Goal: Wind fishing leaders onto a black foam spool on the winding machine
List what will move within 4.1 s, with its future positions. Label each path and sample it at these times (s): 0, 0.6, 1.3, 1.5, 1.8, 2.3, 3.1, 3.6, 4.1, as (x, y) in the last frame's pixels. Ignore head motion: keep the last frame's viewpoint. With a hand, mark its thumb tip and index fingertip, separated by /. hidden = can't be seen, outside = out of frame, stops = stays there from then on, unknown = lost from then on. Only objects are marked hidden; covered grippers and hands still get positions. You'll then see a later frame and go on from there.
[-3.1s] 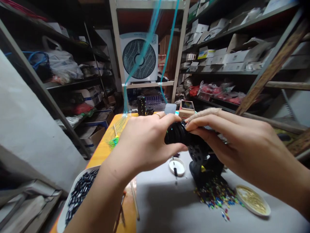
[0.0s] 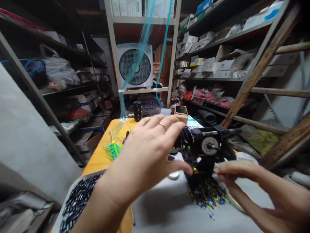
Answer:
long stack of black foam spools wound with leaders: (181, 138) (178, 137) (179, 138) (179, 138) (178, 138) (178, 138) (165, 138) stops
left hand: (184, 152)/(184, 127) (178, 147)/(184, 126) (177, 147)/(184, 127) (178, 148)/(185, 128) (176, 146)/(183, 127) (178, 145)/(183, 126) (155, 150)/(164, 127) (155, 149)/(161, 133) (159, 149)/(163, 129)

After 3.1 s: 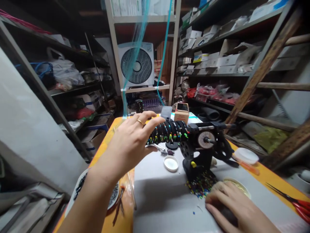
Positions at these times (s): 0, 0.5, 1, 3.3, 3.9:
long stack of black foam spools wound with leaders: (162, 132) (164, 133) (163, 131) (161, 131) (155, 134)
left hand: (153, 144)/(161, 122) (154, 142)/(159, 127) (157, 142)/(160, 124) (157, 144)/(160, 125) (111, 118)/(114, 110)
right hand: (209, 203)/(211, 208) (206, 215)/(202, 217) (196, 166)/(191, 163) (177, 152)/(164, 140) (185, 104)/(183, 101)

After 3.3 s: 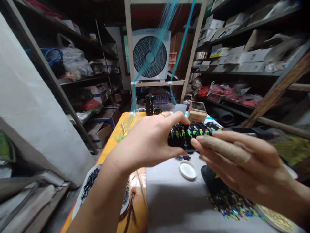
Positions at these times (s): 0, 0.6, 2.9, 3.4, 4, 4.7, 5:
long stack of black foam spools wound with leaders: (189, 135) (180, 137) (180, 137) (180, 137) (180, 137) (93, 145) (73, 129)
left hand: (184, 150)/(189, 128) (133, 114)/(134, 104) (136, 121)/(132, 121) unknown
right hand: (207, 162)/(198, 147) (205, 104)/(202, 100) (272, 146)/(259, 146) unknown

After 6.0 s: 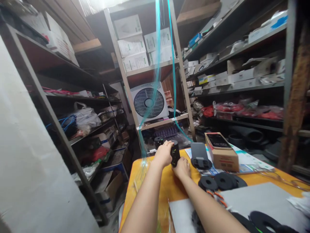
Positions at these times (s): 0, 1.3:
long stack of black foam spools wound with leaders: (175, 155) (179, 145)
left hand: (177, 154)/(177, 145) (163, 150)/(162, 141)
right hand: (175, 164)/(179, 161) (177, 153)/(181, 151)

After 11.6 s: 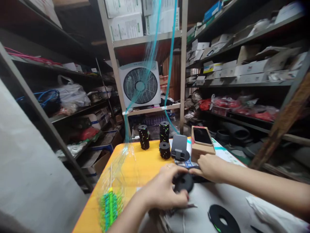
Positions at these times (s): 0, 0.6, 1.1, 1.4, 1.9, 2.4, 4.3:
stack of empty black foam spools: (184, 183) (180, 176) (121, 165) outside outside outside outside
stack of empty black foam spools: (196, 173) (195, 174) (187, 147) (162, 169) (188, 220) (86, 216) outside
left hand: (186, 197)/(190, 174) (184, 174)/(180, 166) (126, 160)/(119, 149) outside/(74, 212) outside unknown
right hand: (191, 169)/(194, 166) (194, 174)/(195, 167) (179, 147)/(176, 141) (152, 169)/(144, 147) outside/(153, 181) outside/(81, 195) unknown

